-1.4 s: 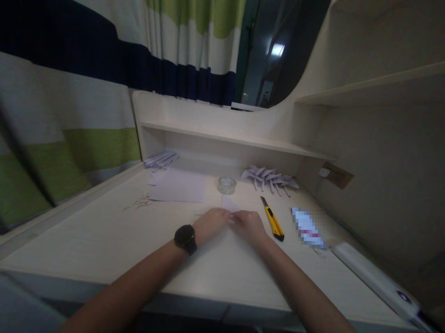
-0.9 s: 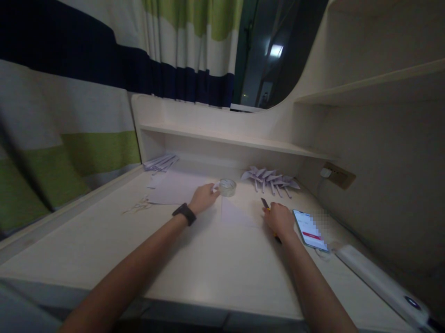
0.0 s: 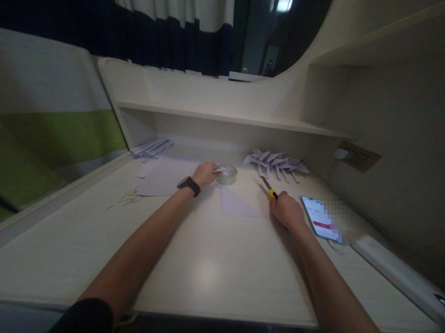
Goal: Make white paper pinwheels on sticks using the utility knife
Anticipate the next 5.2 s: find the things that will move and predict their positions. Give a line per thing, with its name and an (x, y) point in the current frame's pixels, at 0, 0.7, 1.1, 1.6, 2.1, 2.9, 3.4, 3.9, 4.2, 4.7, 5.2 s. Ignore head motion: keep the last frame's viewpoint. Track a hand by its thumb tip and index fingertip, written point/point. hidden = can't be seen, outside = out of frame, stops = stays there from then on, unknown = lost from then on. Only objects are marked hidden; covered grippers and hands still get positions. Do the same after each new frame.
yellow utility knife: (274, 196) (244, 183) (248, 213) (244, 214) (242, 210) (251, 185) (245, 180) (265, 192) (270, 197) (300, 235) (300, 235)
rolled white paper stick: (218, 171) (222, 172) (230, 177) (229, 174) (231, 175) (225, 172) (217, 168) (216, 164) (216, 171) (218, 195) (218, 201)
left hand: (221, 173)/(218, 174) (225, 175)/(222, 175) (231, 179)/(228, 180) (232, 177)/(228, 178) (233, 178)/(228, 178) (230, 176)/(228, 178) (227, 169)/(225, 173) (232, 166)/(231, 163) (238, 175)/(238, 170) (240, 201)/(238, 194) (241, 202)/(244, 196)
right hand: (273, 198)/(280, 199) (239, 175)/(240, 177) (240, 202)/(240, 202) (237, 205)/(236, 205) (235, 203)/(234, 203) (243, 186)/(247, 179) (237, 182)/(238, 175) (261, 193)/(264, 195) (267, 198)/(270, 197) (241, 191)/(240, 191) (250, 194)/(248, 199)

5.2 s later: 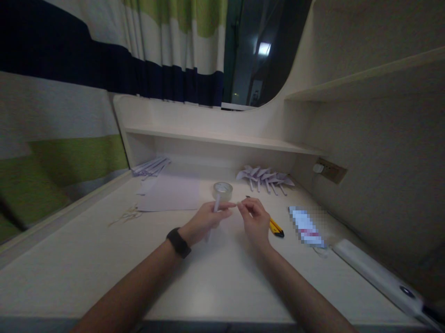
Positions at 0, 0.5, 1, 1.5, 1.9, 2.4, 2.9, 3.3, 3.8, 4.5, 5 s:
rolled white paper stick: (214, 212) (220, 223) (226, 221) (229, 214) (227, 213) (227, 213) (227, 216) (226, 219) stops
left hand: (233, 211)/(237, 207) (238, 224)/(240, 232) (234, 216)/(237, 225) (232, 214)/(230, 224) (225, 213)/(225, 220) (224, 212)/(224, 217) (224, 215)/(223, 222) (225, 221)/(224, 227) (225, 222)/(223, 230) (224, 221)/(225, 222) (227, 222)/(228, 221)
right hand: (241, 204)/(240, 209) (231, 213)/(238, 193) (238, 208)/(244, 193) (242, 205)/(248, 194) (235, 211)/(241, 199) (234, 213)/(238, 203) (233, 216)/(233, 216) (232, 222)/(229, 224) (230, 223)/(228, 223) (230, 224)/(229, 223) (230, 221)/(232, 223)

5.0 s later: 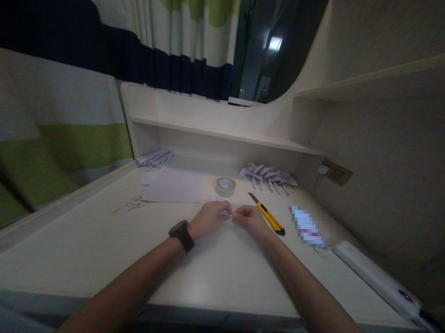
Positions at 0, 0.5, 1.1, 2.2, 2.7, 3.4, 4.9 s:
rolled white paper stick: (229, 215) (230, 213) (230, 205) (231, 210) (232, 210) (230, 212) (217, 217)
left hand: (229, 216)/(230, 215) (229, 214)/(231, 213) (223, 207)/(224, 206) (228, 211)/(233, 209) (234, 213)/(237, 213) (229, 214)/(229, 219) (214, 218)/(214, 223)
right hand: (232, 216)/(234, 218) (233, 215)/(232, 215) (240, 208)/(240, 204) (233, 213)/(231, 210) (235, 213)/(232, 211) (232, 212)/(231, 212) (240, 223)/(236, 223)

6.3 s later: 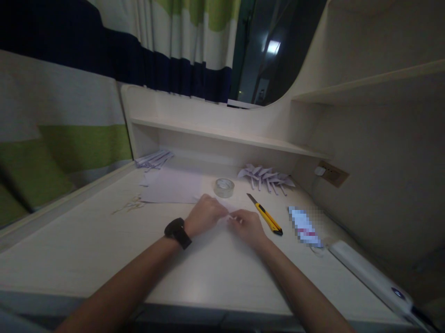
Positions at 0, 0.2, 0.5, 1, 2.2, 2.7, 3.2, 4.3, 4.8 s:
rolled white paper stick: (228, 216) (228, 214) (228, 214) (221, 217) (210, 215) (223, 229) (224, 228) (220, 231) (218, 231)
left hand: (225, 214)/(226, 219) (226, 212)/(228, 216) (225, 212)/(228, 217) (221, 218)/(224, 223) (214, 220)/(214, 225) (219, 225)/(219, 231) (219, 228)/(222, 232) (221, 233)/(225, 234) (222, 232)/(221, 237)
right hand: (231, 221)/(228, 218) (232, 218)/(231, 213) (231, 216)/(230, 217) (231, 223)/(229, 229) (238, 231)/(237, 235) (231, 230)/(229, 235) (231, 232)/(231, 238) (260, 210)/(266, 214) (265, 222)/(257, 207)

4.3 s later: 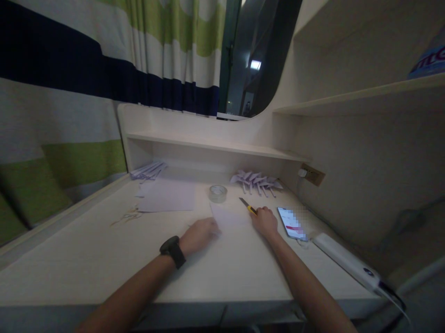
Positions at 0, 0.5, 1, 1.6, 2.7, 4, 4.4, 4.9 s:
yellow utility knife: (254, 212) (251, 214) (259, 230) (258, 232) stops
right hand: (252, 212)/(258, 215) (256, 221)/(249, 208) (264, 235)/(243, 228) (261, 235)/(242, 229) (257, 236)/(241, 230) stops

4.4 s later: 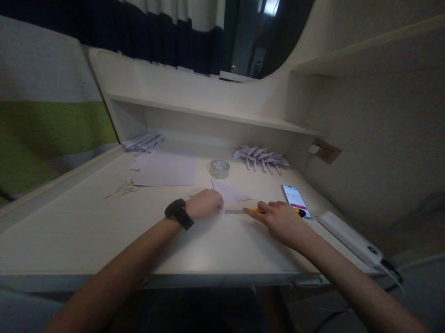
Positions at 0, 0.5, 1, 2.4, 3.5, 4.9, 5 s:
rolled white paper stick: (218, 210) (219, 210) (218, 209) (218, 210) (223, 203) (225, 200) (225, 200)
left hand: (216, 208)/(219, 211) (222, 209)/(218, 210) (219, 211)/(216, 213) (219, 210)/(220, 214) (223, 206)/(221, 209) (223, 202)/(220, 205) (223, 201)/(220, 204)
right hand: (264, 215)/(245, 209) (263, 216)/(244, 211) (263, 216)/(244, 211) (263, 217)/(245, 211) (264, 215)/(253, 206) (263, 215)/(258, 205) (264, 213)/(261, 203)

